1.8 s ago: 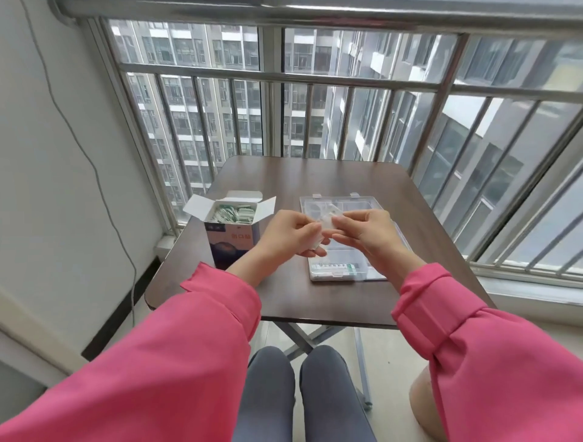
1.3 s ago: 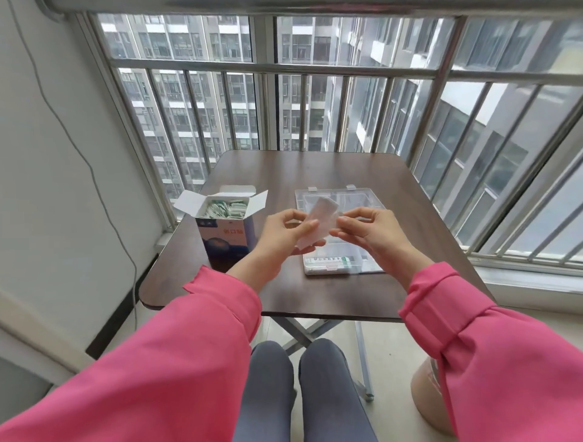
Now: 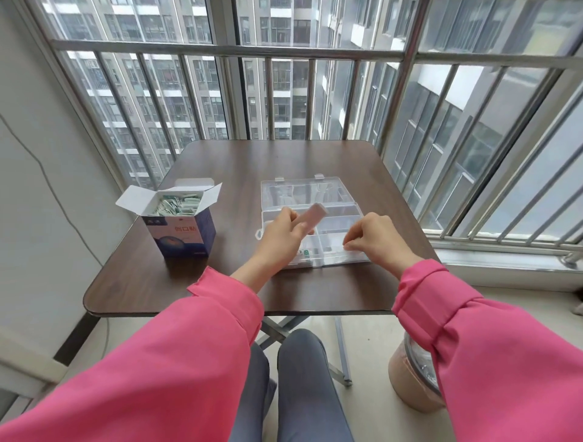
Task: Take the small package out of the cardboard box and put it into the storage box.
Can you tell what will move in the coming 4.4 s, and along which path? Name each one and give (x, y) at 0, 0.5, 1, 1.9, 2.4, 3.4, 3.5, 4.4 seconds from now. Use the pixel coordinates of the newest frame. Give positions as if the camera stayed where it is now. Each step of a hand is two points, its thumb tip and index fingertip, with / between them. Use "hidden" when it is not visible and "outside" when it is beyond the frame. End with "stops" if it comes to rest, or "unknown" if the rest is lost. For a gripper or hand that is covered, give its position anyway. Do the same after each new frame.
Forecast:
white bandage packet: (344, 244) (337, 255) (337, 255) hidden hidden hidden hidden hidden
green-printed bandage packet: (308, 220) (306, 217) (285, 218) (277, 235) (290, 235) (293, 252) (292, 252) hidden
left hand: (304, 220)/(300, 223) (301, 222)/(299, 224) (269, 212)/(279, 216) (262, 234)/(271, 226) (286, 241)/(287, 227) (268, 242)/(281, 242) (267, 242)/(280, 240) (187, 229)/(179, 186)
right hand: (348, 246)/(344, 244) (332, 228)/(344, 252) (306, 209)/(304, 216) (299, 244)/(287, 249) (304, 236)/(303, 233) (301, 243)/(303, 237) (298, 244)/(302, 238) (192, 191)/(194, 192)

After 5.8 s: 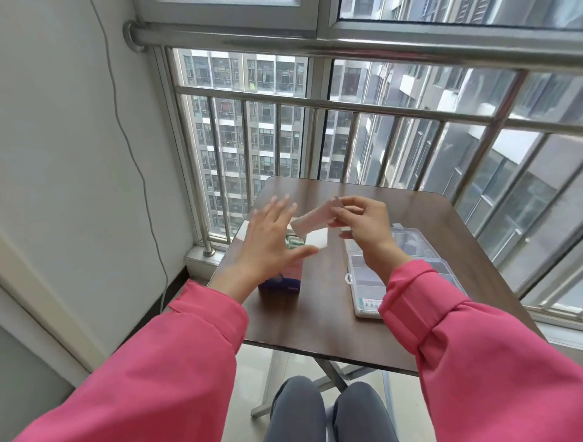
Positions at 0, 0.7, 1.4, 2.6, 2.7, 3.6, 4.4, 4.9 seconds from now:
bunch of bandage packets: (315, 218) (403, 248) (414, 256) (398, 260) (398, 259) (400, 259) (370, 258) (371, 268)
white bandage packet: hidden hidden (430, 286) (441, 304) (440, 305) (435, 315) (435, 315) hidden
green-printed bandage packet: hidden hidden hidden (410, 273) (410, 273) (413, 274) (385, 280) (374, 300)
left hand: (316, 245)/(295, 200) (409, 259)/(414, 256) (413, 265)/(420, 265) (397, 274)/(401, 263) (396, 275)/(402, 264) (400, 276)/(406, 266) (373, 268)/(374, 269) (364, 277)/(368, 283)
right hand: (332, 209)/(331, 205) (426, 252)/(424, 248) (442, 289)/(440, 280) (454, 303)/(448, 297) (449, 303)/(446, 299) (428, 290)/(459, 320) (404, 281)/(403, 272) (389, 298)/(383, 296)

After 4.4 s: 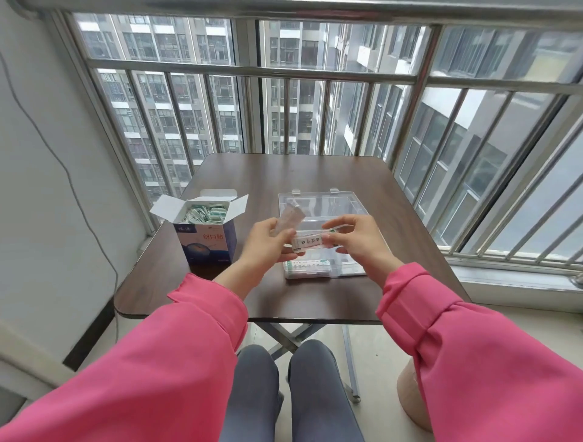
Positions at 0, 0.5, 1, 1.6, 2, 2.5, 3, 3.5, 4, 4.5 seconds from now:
bunch of bandage packets: (289, 220) (292, 230) (289, 228) (315, 233) (314, 226) (338, 231) (339, 233) (322, 242) (312, 248) (310, 261)
green-printed bandage packet: (311, 241) (305, 262) (305, 264) (311, 264) (311, 264) (311, 264) (311, 264) (311, 264) (311, 264) hidden
white bandage packet: hidden hidden hidden hidden (347, 225) (365, 252) (355, 260) (350, 268) (350, 268) hidden
left hand: (292, 230)/(294, 230) (289, 240)/(290, 245) (289, 233)/(296, 235) (309, 243)/(322, 243) (307, 231)/(318, 233) (330, 228)/(337, 241) (339, 226)/(337, 237) (321, 235)/(324, 239) (312, 250)/(314, 242) (294, 247)/(301, 247)
right hand: (323, 238)/(322, 230) (313, 257)/(308, 255) (312, 256)/(307, 254) (324, 220)/(324, 223) (366, 207)/(369, 221) (379, 251)/(376, 247) (358, 252)/(357, 254) (348, 252)/(361, 268) (329, 251)/(327, 245) (325, 258)/(319, 258)

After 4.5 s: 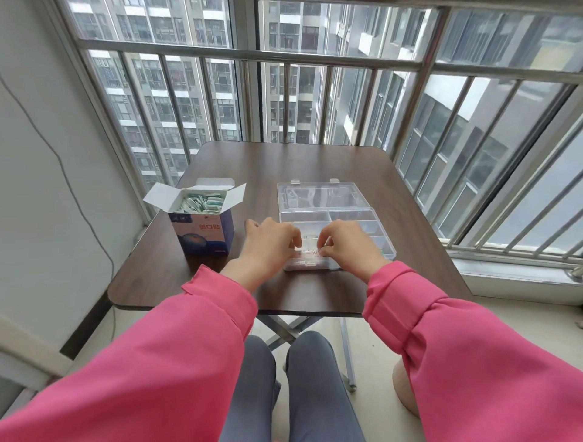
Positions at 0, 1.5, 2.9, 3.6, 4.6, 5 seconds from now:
bunch of bandage packets: hidden hidden (219, 195) (260, 172) (329, 222) (317, 210)
white bandage packet: hidden hidden hidden hidden (353, 226) (361, 242)
left hand: (294, 239)/(300, 239) (206, 230)/(203, 191) (208, 233)/(206, 190) (250, 184)/(258, 192) (324, 220)/(334, 223) (297, 210)/(310, 215)
right hand: (325, 250)/(319, 249) (211, 204)/(212, 205) (228, 174)/(222, 174) (264, 166)/(265, 154) (362, 223)/(368, 219) (378, 239)/(375, 233)

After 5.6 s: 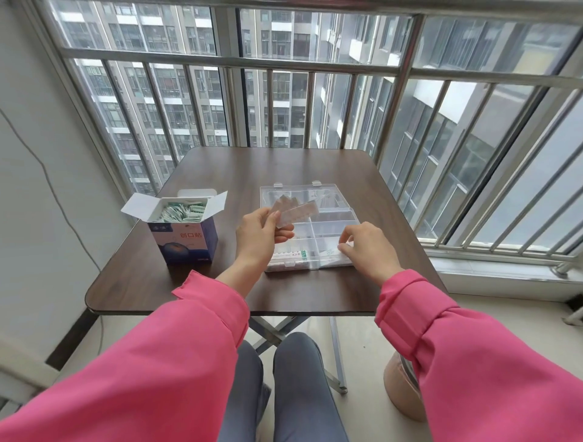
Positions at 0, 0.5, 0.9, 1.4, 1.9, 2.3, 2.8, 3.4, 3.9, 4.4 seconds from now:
bunch of bandage packets: (293, 211) (297, 212) (293, 217) (261, 213) (258, 215) (257, 222) (242, 212) (259, 221) (277, 228) (285, 236)
green-printed bandage packet: hidden hidden (306, 223) (289, 240) (278, 255) (281, 255) (281, 255) hidden hidden hidden
green-printed bandage packet: hidden hidden hidden hidden hidden (271, 228) (279, 235) (276, 256) (283, 256) (283, 256)
left hand: (274, 211)/(286, 216) (279, 214)/(290, 218) (282, 217)/(292, 219) (251, 213)/(261, 212) (251, 215)/(259, 219) (266, 227)/(267, 223) (237, 208)/(250, 216) (259, 221)/(265, 225) (281, 231)/(284, 232) (275, 235)/(280, 230)
right hand: (344, 244)/(340, 244) (332, 240)/(346, 265) (327, 209)/(326, 230) (304, 239)/(300, 231) (291, 251)/(286, 251) (284, 226)/(282, 225) (298, 231)/(294, 225) (291, 250)/(287, 249) (283, 213)/(280, 229) (288, 231)/(293, 235)

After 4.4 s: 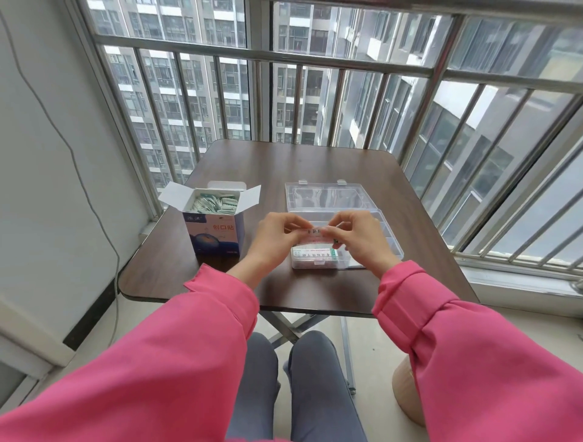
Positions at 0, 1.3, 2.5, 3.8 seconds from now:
blue and pink cardboard box: (214, 223) (214, 223) (213, 234) (219, 250)
bunch of bandage packets: (316, 233) (315, 252) hidden hidden
left hand: (306, 232)/(312, 227) (310, 233)/(306, 229) (199, 248)/(194, 188) (194, 210)/(200, 213)
right hand: (320, 229)/(326, 233) (325, 239)/(330, 242) (213, 207)/(209, 203) (201, 203)/(208, 203)

